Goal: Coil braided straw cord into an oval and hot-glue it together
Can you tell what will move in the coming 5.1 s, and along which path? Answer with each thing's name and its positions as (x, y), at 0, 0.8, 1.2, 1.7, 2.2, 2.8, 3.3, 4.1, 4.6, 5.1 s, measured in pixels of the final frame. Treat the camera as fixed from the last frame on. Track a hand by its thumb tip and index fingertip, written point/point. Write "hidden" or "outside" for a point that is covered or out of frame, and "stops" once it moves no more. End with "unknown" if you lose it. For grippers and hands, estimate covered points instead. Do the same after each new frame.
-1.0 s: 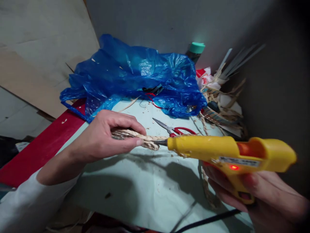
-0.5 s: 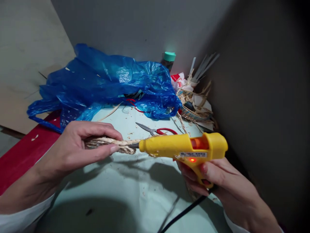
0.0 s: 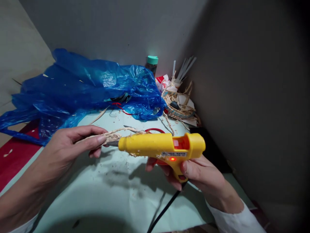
yellow hot glue gun: (167, 149) (160, 152) (145, 143) (130, 133) (108, 115) (110, 118) (121, 124) (124, 121) (120, 120) (112, 119)
braided straw cord: (107, 137) (111, 140) (106, 145) (104, 148) (143, 111) (136, 105) (143, 111) (139, 106) (136, 102) (138, 100)
left hand: (105, 139)/(105, 137) (109, 150)/(111, 146) (107, 144)/(109, 147) (116, 136)/(117, 129) (108, 118)/(109, 114) (109, 120)/(112, 113) (124, 125)/(121, 121) (130, 119)/(130, 118) (124, 120)/(117, 119) (108, 115)/(114, 118)
right hand: (182, 166)/(155, 156) (176, 167)/(143, 168) unknown

